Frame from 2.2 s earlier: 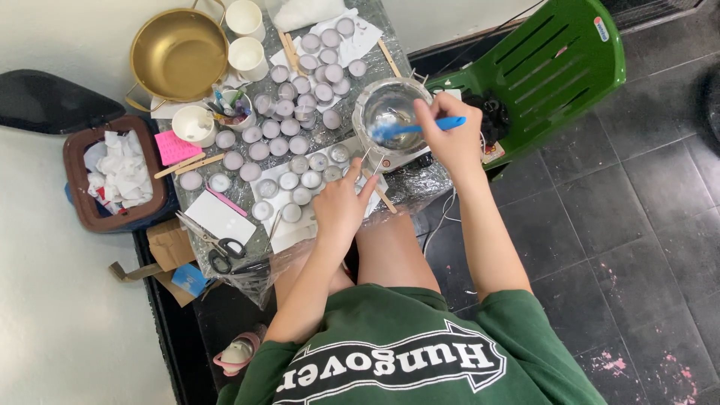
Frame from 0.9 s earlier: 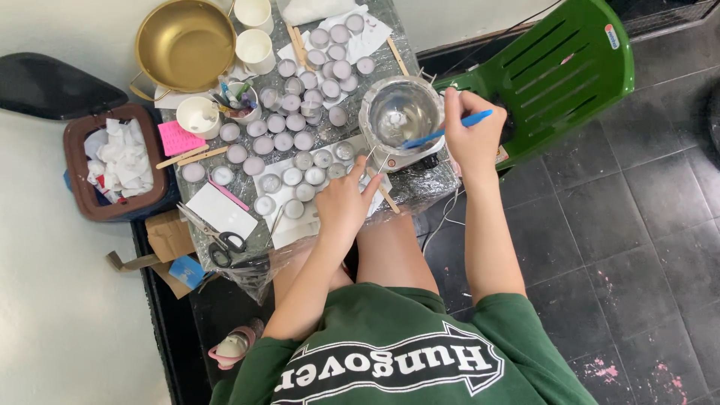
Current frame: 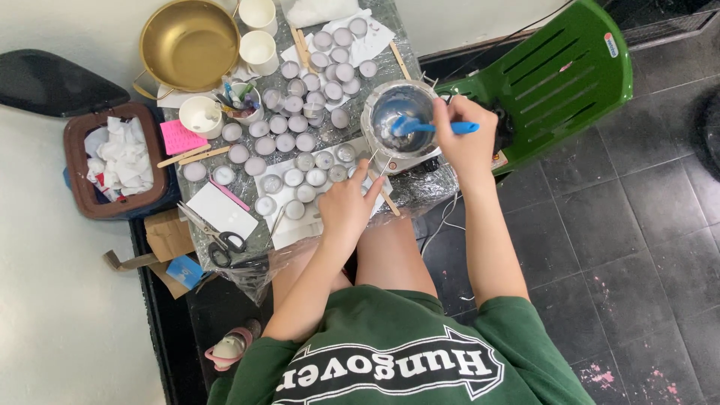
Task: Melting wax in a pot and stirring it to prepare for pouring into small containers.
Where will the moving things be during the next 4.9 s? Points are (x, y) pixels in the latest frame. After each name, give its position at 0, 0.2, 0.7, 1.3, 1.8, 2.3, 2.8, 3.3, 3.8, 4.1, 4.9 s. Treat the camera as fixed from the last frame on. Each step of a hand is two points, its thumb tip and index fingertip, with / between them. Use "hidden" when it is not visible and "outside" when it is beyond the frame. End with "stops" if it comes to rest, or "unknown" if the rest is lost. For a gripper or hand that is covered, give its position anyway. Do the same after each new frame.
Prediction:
blue silicone spatula: (434, 128) (442, 137) (431, 133) (428, 136) (443, 137) (438, 125) (437, 137) (455, 131) (424, 122) (450, 112) (434, 130)
right hand: (437, 100)/(447, 122) (443, 98)/(443, 123) (432, 102)/(443, 124) (431, 115)/(441, 131) (450, 103)/(445, 125) (444, 103)/(446, 120) (450, 107)/(452, 129) (457, 117)/(469, 120) (421, 122)/(427, 119) (452, 101)/(456, 108) (437, 128)/(440, 133)

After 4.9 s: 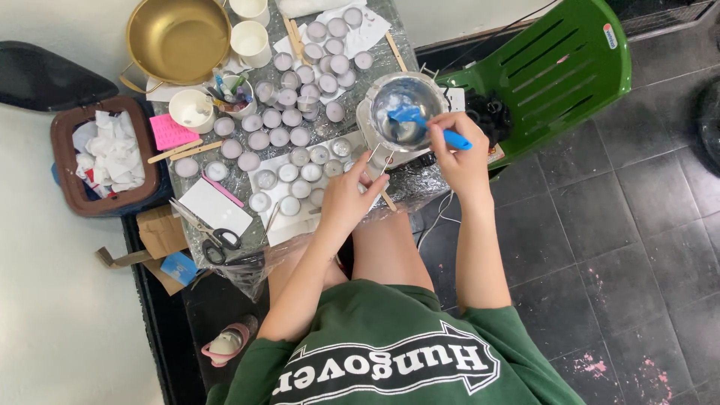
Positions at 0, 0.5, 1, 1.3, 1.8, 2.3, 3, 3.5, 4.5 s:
blue silicone spatula: (430, 127) (448, 129) (426, 136) (422, 133) (422, 133) (422, 130) (430, 145) (434, 140) (422, 127)
left hand: (386, 179)/(370, 152) (388, 185)/(390, 181) (385, 181)/(388, 178) (385, 179)/(389, 177) (383, 180)/(387, 179) (381, 184)/(387, 182) (382, 187)/(384, 182) (381, 187)/(381, 182) (382, 187)/(380, 190)
right hand: (433, 126)/(436, 131) (458, 113)/(455, 121) (434, 148)/(440, 141) (422, 168)/(446, 146) (422, 168)/(432, 162) (434, 139)/(437, 134) (439, 137)/(436, 141) (444, 129)/(442, 136) (426, 123)/(429, 124)

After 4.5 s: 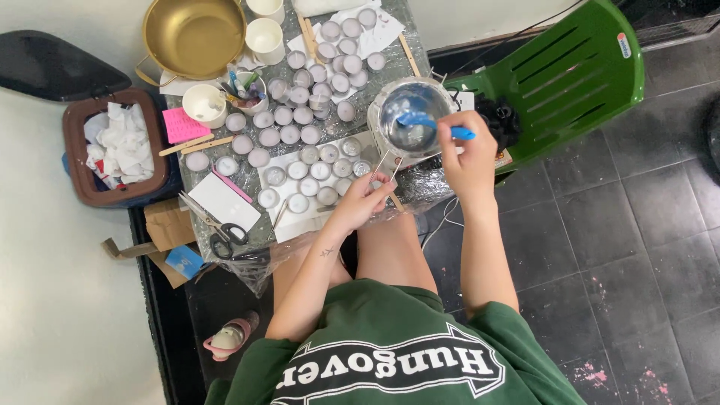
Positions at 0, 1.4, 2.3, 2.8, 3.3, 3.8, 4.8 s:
blue silicone spatula: (435, 126) (439, 126) (447, 130) (436, 128) (449, 135) (458, 141) (436, 140)
left hand: (392, 186)/(389, 189) (392, 184)/(391, 186) (392, 185)/(391, 187) (392, 187)/(392, 187) (370, 167)/(396, 186) stops
right hand: (441, 123)/(443, 123) (446, 120)/(448, 124) (460, 117)/(456, 126) (448, 122)/(445, 128) (464, 122)/(457, 133) (479, 123)/(470, 136) (450, 129)/(446, 140)

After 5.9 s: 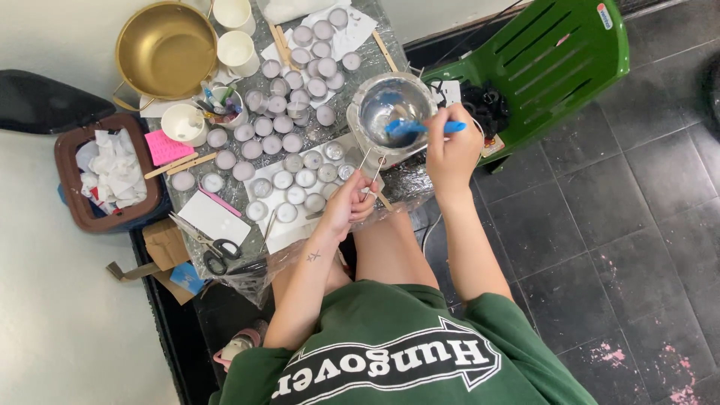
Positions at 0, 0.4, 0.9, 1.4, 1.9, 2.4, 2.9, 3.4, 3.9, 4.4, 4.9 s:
blue silicone spatula: (426, 128) (431, 136) (416, 116) (430, 130) (428, 129) (419, 128) (436, 143) (422, 130) (434, 136) (421, 140) (435, 139)
right hand: (440, 109)/(436, 125) (449, 108)/(437, 127) (425, 103)/(424, 116) (444, 100)/(433, 123) (443, 104)/(435, 125) (422, 110)/(427, 125) (433, 116)/(439, 132) (424, 113)/(435, 128) (440, 115)/(445, 133) (424, 125)/(435, 135) (442, 114)/(448, 139)

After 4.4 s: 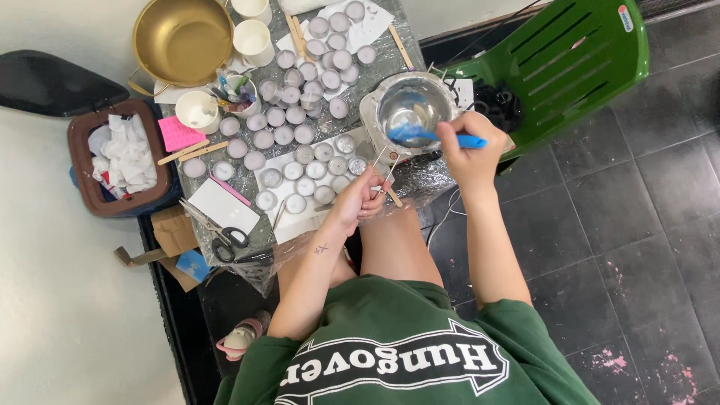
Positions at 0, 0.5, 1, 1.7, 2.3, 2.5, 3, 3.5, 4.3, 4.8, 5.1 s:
blue silicone spatula: (436, 137) (450, 138) (436, 130) (466, 116) (462, 99) (443, 94) (443, 107) (446, 107) (461, 111) (452, 129) (446, 136)
left hand: (368, 166)/(385, 192) (368, 166)/(384, 193) (371, 168)/(386, 193) (384, 171)/(363, 157) (385, 159)/(368, 144) (389, 163)/(373, 143) (388, 164)/(370, 146) (386, 163)/(365, 151) stops
right hand: (440, 122)/(450, 133) (459, 112)/(463, 138) (430, 115)/(444, 129) (474, 100)/(474, 104) (458, 96)/(468, 94) (439, 98)/(447, 91) (440, 99)/(446, 97) (442, 89)/(454, 96) (460, 100)/(475, 99) (459, 123)/(458, 128) (456, 117)/(449, 134)

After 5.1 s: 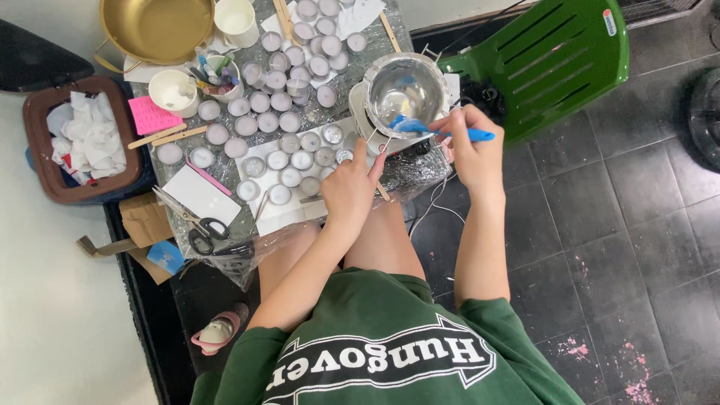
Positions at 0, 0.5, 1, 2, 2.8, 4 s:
blue silicone spatula: (442, 130) (438, 112) (447, 115) (456, 122) (437, 120) (437, 125)
right hand: (453, 112)/(445, 129) (444, 101)/(440, 114) (459, 89)/(446, 112) (463, 110)/(467, 118) (435, 138)/(460, 114) (451, 130)/(450, 123)

